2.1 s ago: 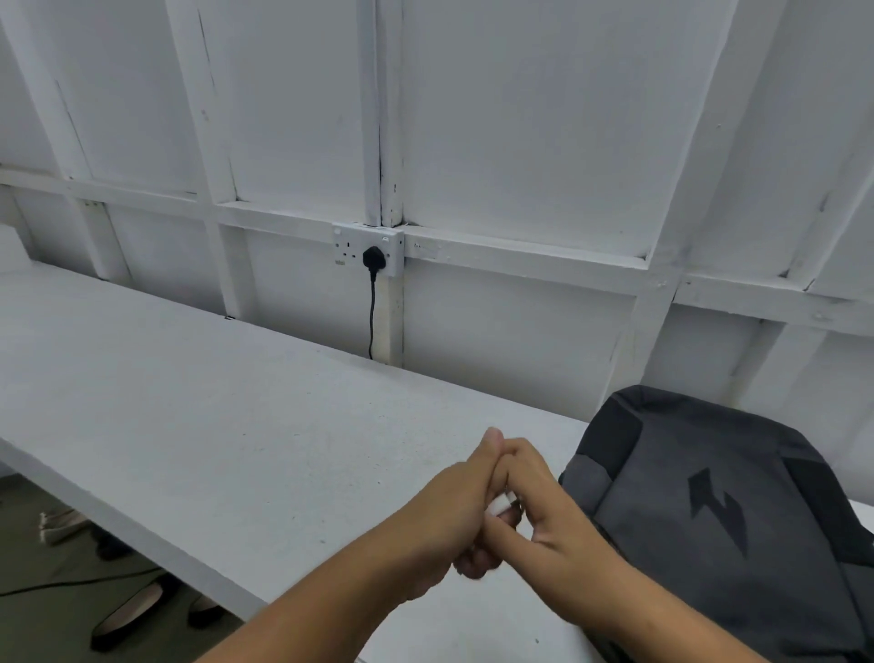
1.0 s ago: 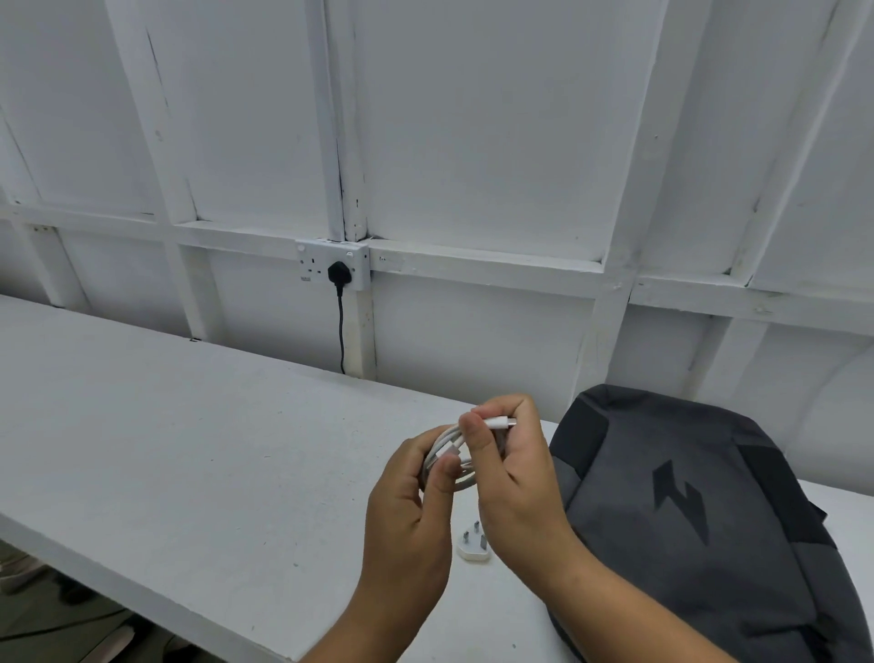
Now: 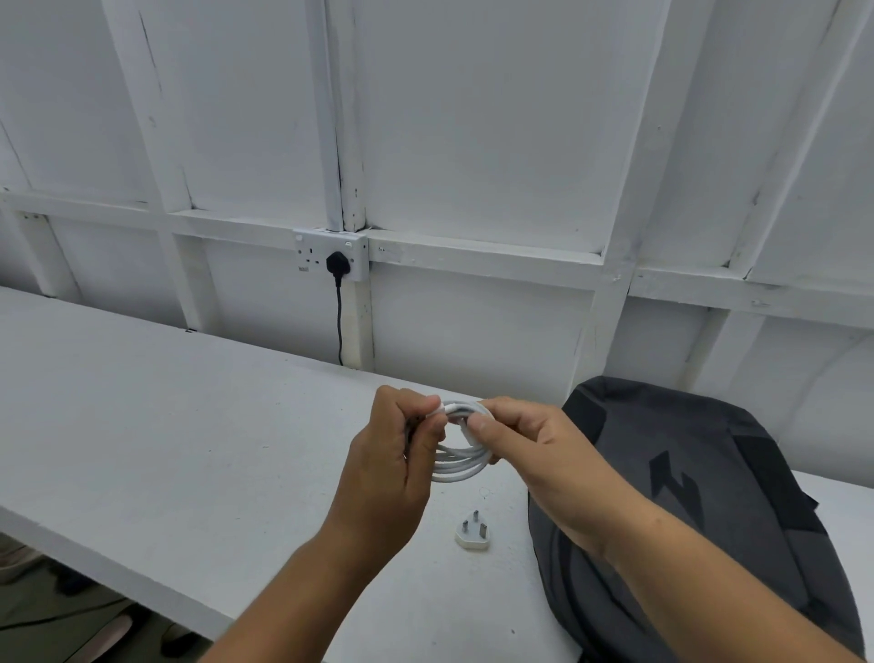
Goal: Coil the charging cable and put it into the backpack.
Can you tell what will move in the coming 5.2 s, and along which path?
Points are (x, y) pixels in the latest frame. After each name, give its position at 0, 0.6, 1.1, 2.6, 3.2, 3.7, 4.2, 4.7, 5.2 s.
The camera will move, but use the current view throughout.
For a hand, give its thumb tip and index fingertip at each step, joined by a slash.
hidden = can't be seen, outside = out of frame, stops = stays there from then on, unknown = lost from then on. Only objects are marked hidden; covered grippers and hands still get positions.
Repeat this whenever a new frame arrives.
white charging cable: (453, 442) (448, 441) (448, 440) (455, 485) (450, 507) (447, 506) (437, 498) (406, 521) (418, 530)
left hand: (440, 416)/(446, 408) (429, 417)/(430, 420) (432, 405)/(433, 406) (456, 453)/(450, 436) (438, 463)/(451, 463) (421, 452)/(452, 453) (420, 459)/(445, 466) (384, 490)/(409, 494) (398, 504)/(416, 512)
right hand: (468, 412)/(444, 416) (456, 428)/(431, 424) (467, 421)/(444, 421) (471, 466)/(452, 441) (464, 478)/(452, 467) (453, 479)/(443, 456) (447, 477)/(446, 460) (471, 515)/(472, 490) (478, 530)/(477, 519)

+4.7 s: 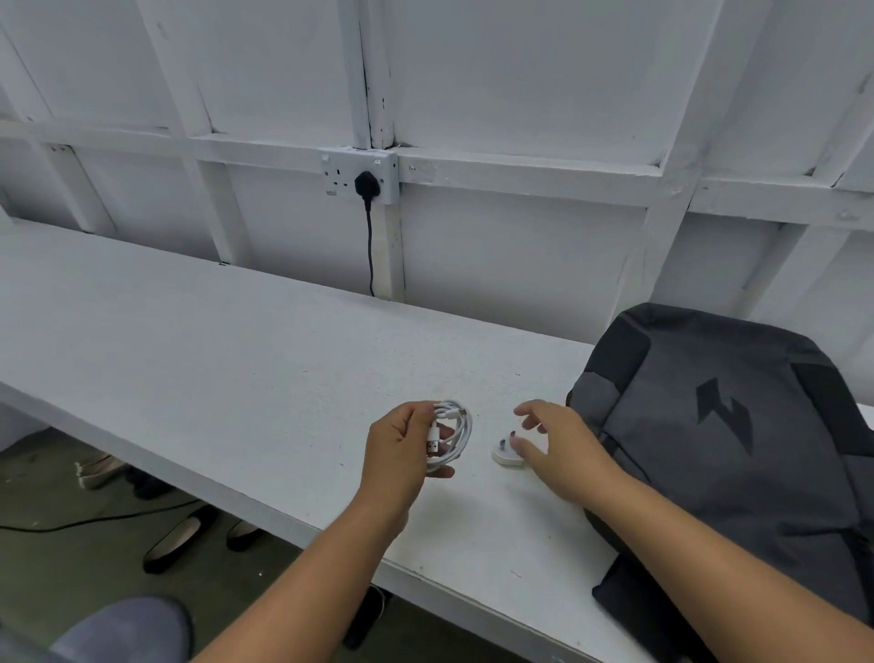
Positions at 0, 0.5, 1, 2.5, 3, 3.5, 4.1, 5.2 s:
white charging cable: (448, 435) (458, 445) (474, 458) (662, 489) (797, 531) (763, 476) (750, 459) hidden
white charger plug: (508, 452) (516, 445) (479, 422) (701, 505) outside (794, 480) hidden hidden
dark gray backpack: (732, 462) (732, 462) (732, 462) (735, 470) (758, 479) (770, 460) (795, 477) (761, 470)
left hand: (426, 406)/(450, 410) (439, 421)/(456, 429) (465, 425)/(484, 426) (653, 462)/(670, 465) (789, 497)/(799, 499) (791, 448)/(746, 444) (738, 425)/(700, 387) (562, 424)/(563, 410)
right hand: (511, 433)/(511, 410) (517, 447)/(516, 438) (478, 447)/(477, 421) (807, 601)/(771, 573) (860, 441)/(838, 455) outside outside (836, 527)/(818, 490)

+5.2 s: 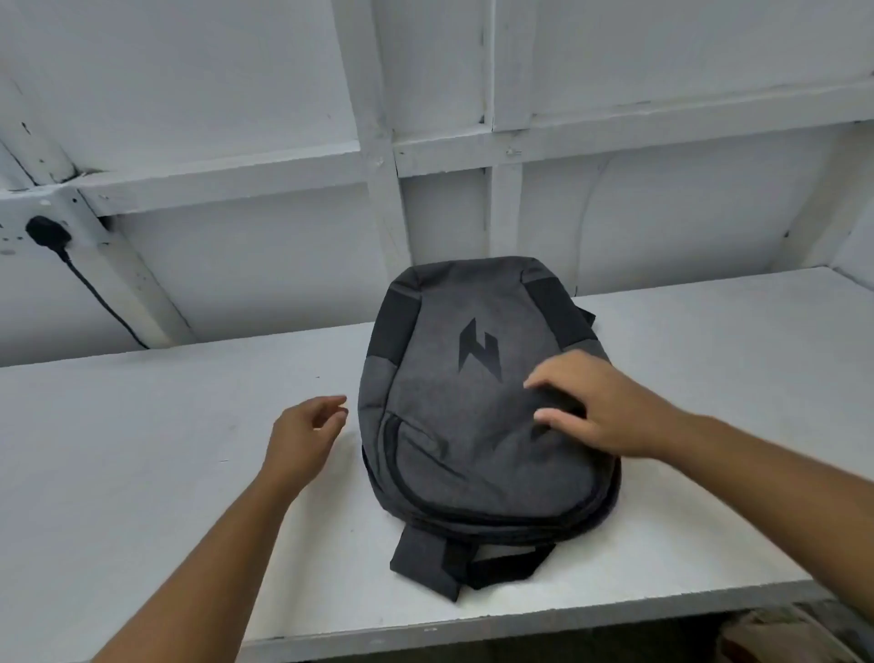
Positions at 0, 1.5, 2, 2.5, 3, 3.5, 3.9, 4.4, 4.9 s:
dark gray backpack: (485, 394) (466, 406) (457, 417) (464, 403) (474, 392) (460, 404) (461, 414) (476, 479) (479, 376)
left hand: (342, 416)/(344, 401) (318, 424)/(320, 424) (284, 446)/(298, 445) (287, 476)/(296, 471) (352, 490)/(358, 498) (475, 496)/(474, 501) (469, 494)/(459, 494) (386, 471)/(373, 475) (385, 401)/(350, 355)
right hand: (537, 418)/(526, 391) (585, 380)/(541, 342) (574, 399)/(566, 369) (561, 432)/(566, 382) (525, 452)/(551, 400) (475, 475)/(513, 429) (440, 478)/(512, 445) (438, 438)/(466, 436) (576, 391)/(602, 360)

